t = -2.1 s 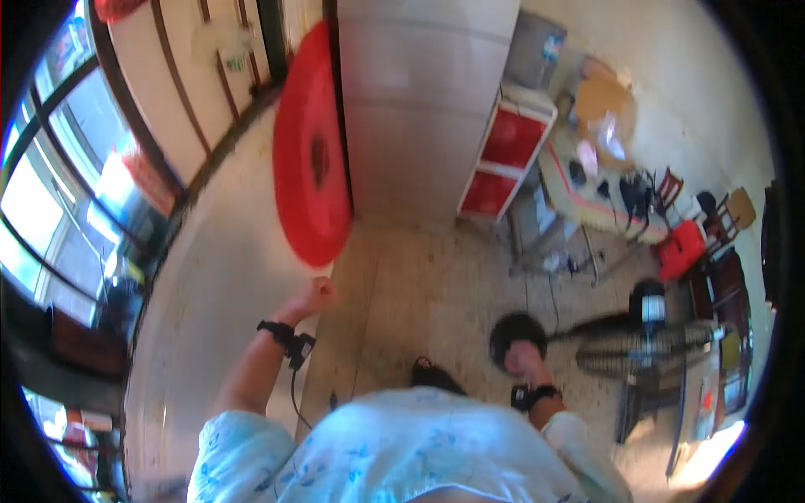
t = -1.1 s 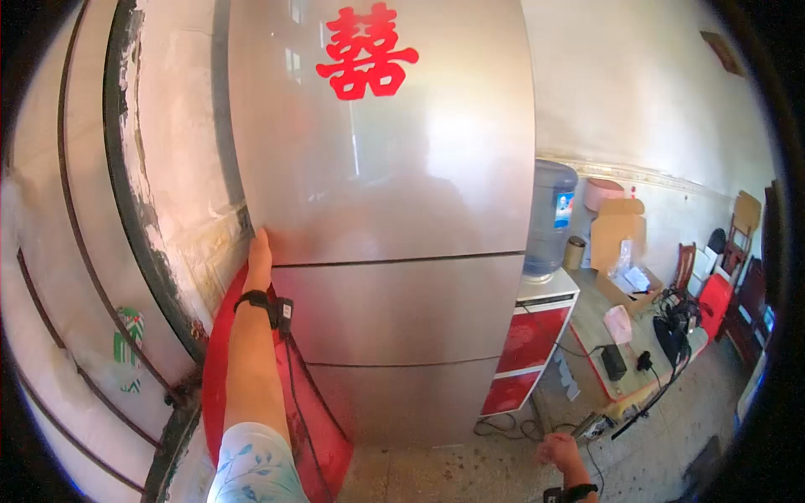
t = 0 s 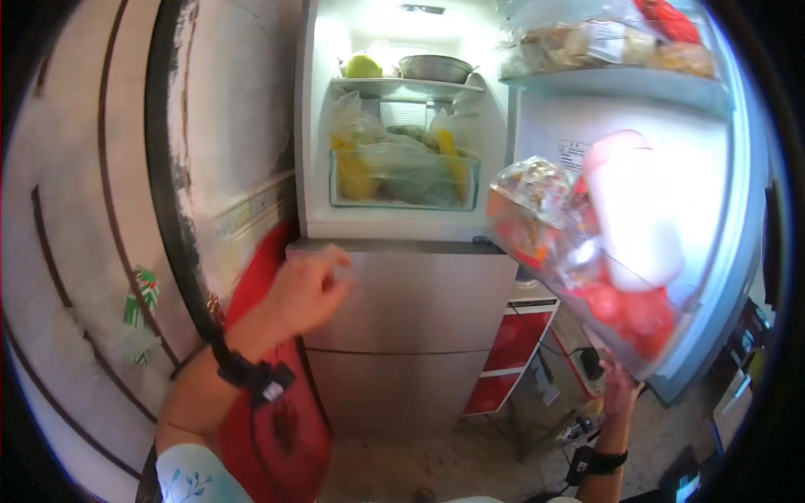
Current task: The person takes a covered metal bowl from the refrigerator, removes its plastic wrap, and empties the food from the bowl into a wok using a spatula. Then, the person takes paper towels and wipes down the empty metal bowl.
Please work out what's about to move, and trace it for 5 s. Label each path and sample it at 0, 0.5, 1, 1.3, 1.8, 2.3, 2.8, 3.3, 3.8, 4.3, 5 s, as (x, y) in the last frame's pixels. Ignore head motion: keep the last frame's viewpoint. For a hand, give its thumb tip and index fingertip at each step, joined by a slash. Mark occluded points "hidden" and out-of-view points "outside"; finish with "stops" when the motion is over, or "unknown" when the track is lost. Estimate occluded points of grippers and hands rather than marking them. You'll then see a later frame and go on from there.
silver upper refrigerator door: (623, 189) (609, 184) (625, 168) (629, 171) (622, 169) (605, 170) (605, 170) (605, 170) (605, 170) (621, 235) hidden
metal bowl of soup: (435, 69) (435, 69) (447, 68) (448, 64) (445, 57) (438, 72) (409, 236) (480, 390) (595, 495) hidden hidden
clear plastic wrap: hidden hidden hidden hidden hidden hidden (415, 225) (485, 387) (602, 491) hidden hidden
left hand: (349, 280)/(344, 260) (398, 59)/(391, 44) (432, 63)/(433, 42) (432, 69)/(436, 43) (434, 61)/(432, 40) (426, 69)/(423, 37) (380, 281)/(378, 246) (431, 415)/(445, 403) (602, 340)/(600, 329) (626, 309)/(635, 297) unknown
right hand: (614, 362)/(622, 347) (657, 324)/(653, 309) (650, 327)/(651, 318) (650, 319)/(651, 311) (648, 302)/(647, 295) (561, 296)/(560, 290) (489, 249)/(440, 254) (532, 411)/(509, 396) outside unknown

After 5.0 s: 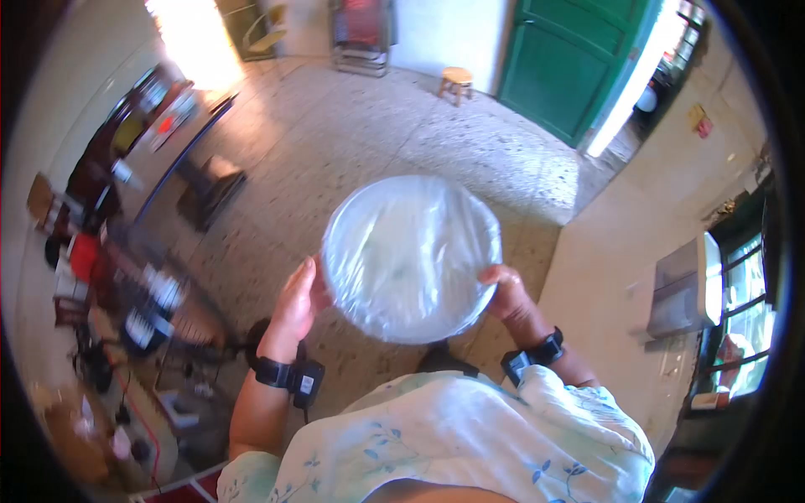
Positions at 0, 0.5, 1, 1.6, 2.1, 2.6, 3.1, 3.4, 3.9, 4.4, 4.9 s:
metal bowl of soup: (411, 259) (508, 153) (550, 118) (599, 92) (615, 91) (614, 92) (616, 96) (612, 99) (623, 98) (587, 94) (551, 52)
clear plastic wrap: (411, 257) (509, 152) (550, 107) (614, 100) (619, 114) (623, 116) (644, 171) (643, 188) (650, 200) (630, 169) (595, 92)
left hand: (307, 260)/(328, 256) (453, 134)/(460, 135) (528, 75)/(528, 73) (605, 92)/(613, 100) (596, 75)/(600, 87) (598, 83)/(605, 90) (601, 91)/(605, 93) (596, 99)/(602, 98) (610, 102)/(612, 100) (584, 99)/(580, 95) (550, 56)/(545, 54)
right hand: (483, 276)/(457, 254) (553, 179)/(536, 170) (574, 139)/(565, 135) (613, 111)/(608, 108) (626, 114)/(624, 111) (629, 116)/(627, 115) (651, 172)/(652, 171) (647, 185)/(651, 185) (657, 188)/(657, 188) (634, 160)/(633, 159) (595, 83)/(595, 84)

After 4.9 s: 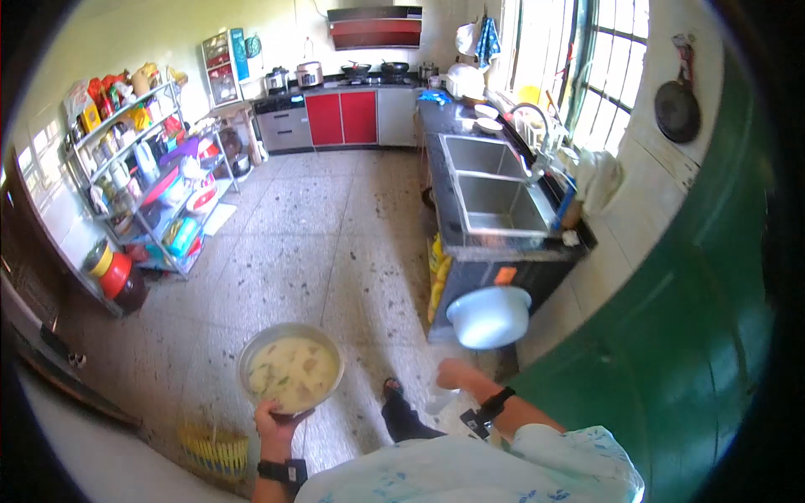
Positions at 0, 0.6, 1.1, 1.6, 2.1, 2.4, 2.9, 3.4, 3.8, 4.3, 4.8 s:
metal bowl of soup: (291, 368) (259, 236) (336, 157) (402, 131) (408, 128) (406, 133) (422, 138) (451, 157) stops
clear plastic wrap: (440, 400) (399, 254) (378, 182) (407, 140) (430, 137) (434, 139) (443, 147) (457, 161) (456, 158) (427, 145) (421, 141)
small glass cup: hidden hidden (435, 125) (435, 125) (435, 125) (435, 125) (448, 141) (465, 162) (465, 167) (465, 175) (465, 175)
left hand: (273, 399)/(279, 376) (249, 238)/(254, 238) (321, 150)/(328, 156) (388, 120)/(395, 127) (396, 118)/(402, 122) (394, 122)/(400, 126) (411, 126)/(417, 131) (438, 141)/(444, 146) (441, 142)/(443, 148) (424, 144)/(429, 145) (421, 135)/(425, 139)
right hand: (441, 375)/(442, 373) (373, 231)/(372, 231) (384, 176)/(386, 178) (411, 138)/(411, 138) (434, 134)/(434, 136) (435, 137)/(444, 135) (444, 145)/(451, 145) (459, 158)/(468, 160) (458, 156)/(468, 156) (431, 144)/(434, 146) (426, 141)/(429, 146)

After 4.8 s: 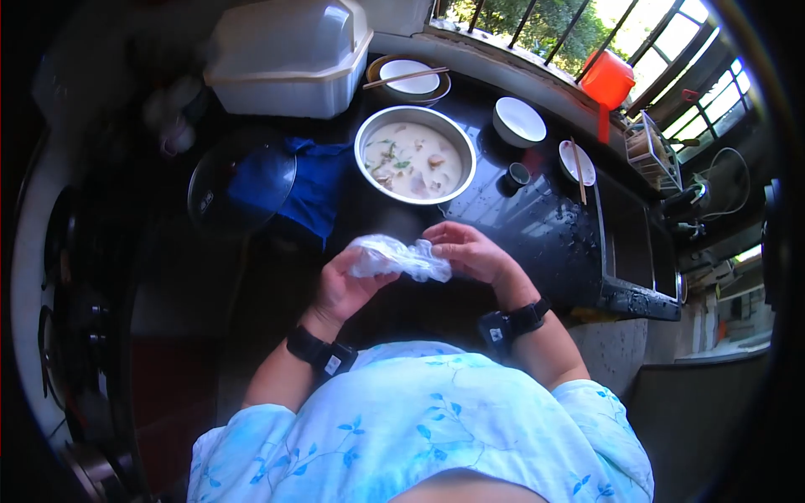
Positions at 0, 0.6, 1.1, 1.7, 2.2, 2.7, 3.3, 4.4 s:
clear plastic wrap: (399, 258) (365, 250) (337, 245) (337, 272) (370, 253) (384, 241) (380, 248) (279, 300)
left hand: (354, 242)/(382, 232) (336, 256)/(343, 223) (304, 260)/(280, 232) (324, 272)/(299, 220) (346, 249)/(341, 215) (340, 257)/(346, 242) (343, 269)/(344, 267) (267, 310)/(263, 300)
right hand: (434, 245)/(425, 232) (410, 241)/(410, 242) (400, 240)/(404, 238) (383, 257)/(378, 246) (381, 238)/(386, 231) (406, 195)/(403, 206) (395, 213)/(396, 210) (346, 239)/(345, 239)

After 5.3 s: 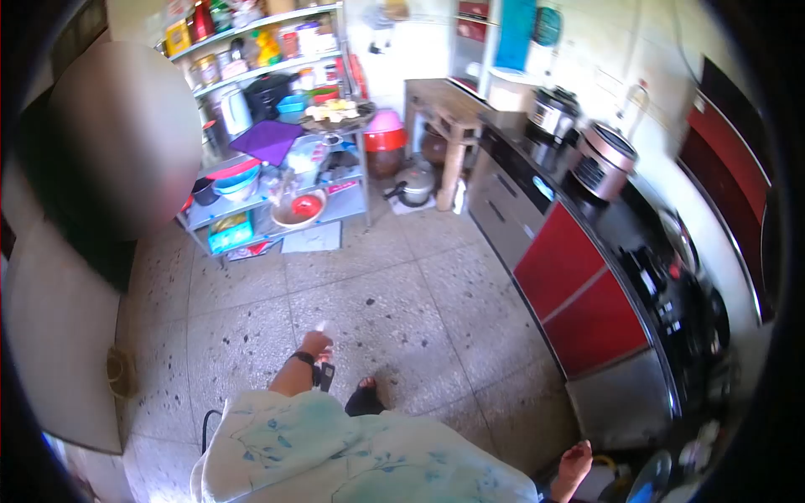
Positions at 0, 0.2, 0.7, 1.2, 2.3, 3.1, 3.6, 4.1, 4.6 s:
clear plastic wrap: (322, 328) (307, 308) (276, 262) (277, 129) (290, 92) stops
left hand: (330, 336)/(330, 334) (293, 322)/(296, 326) (269, 260)/(264, 258) (271, 132)/(270, 133) (284, 93)/(284, 94) (289, 102)/(288, 101) (284, 129)/(281, 124) stops
right hand: (586, 437)/(585, 439) (563, 357)/(560, 359) (480, 229)/(478, 229) (436, 159)/(434, 159) (419, 123)/(418, 123) (422, 124)/(420, 126) (391, 116)/(393, 116) (427, 132)/(428, 133) (430, 126)/(430, 126)

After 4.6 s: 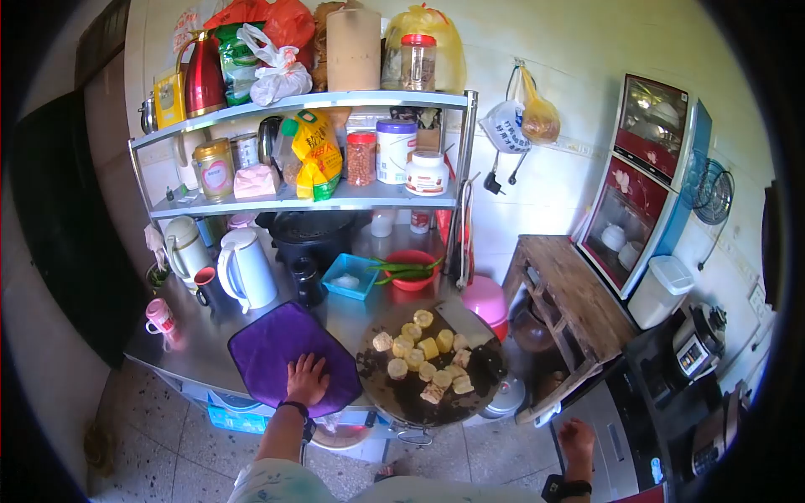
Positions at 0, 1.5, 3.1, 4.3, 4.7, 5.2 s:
pale corn cob piece: (462, 385) (462, 385) (451, 371) (454, 361) stops
right hand: (575, 420)/(573, 414) (552, 409)/(549, 405) (452, 374)/(450, 358) (438, 391)/(442, 377) (425, 401)/(426, 400) (427, 392)/(429, 389)

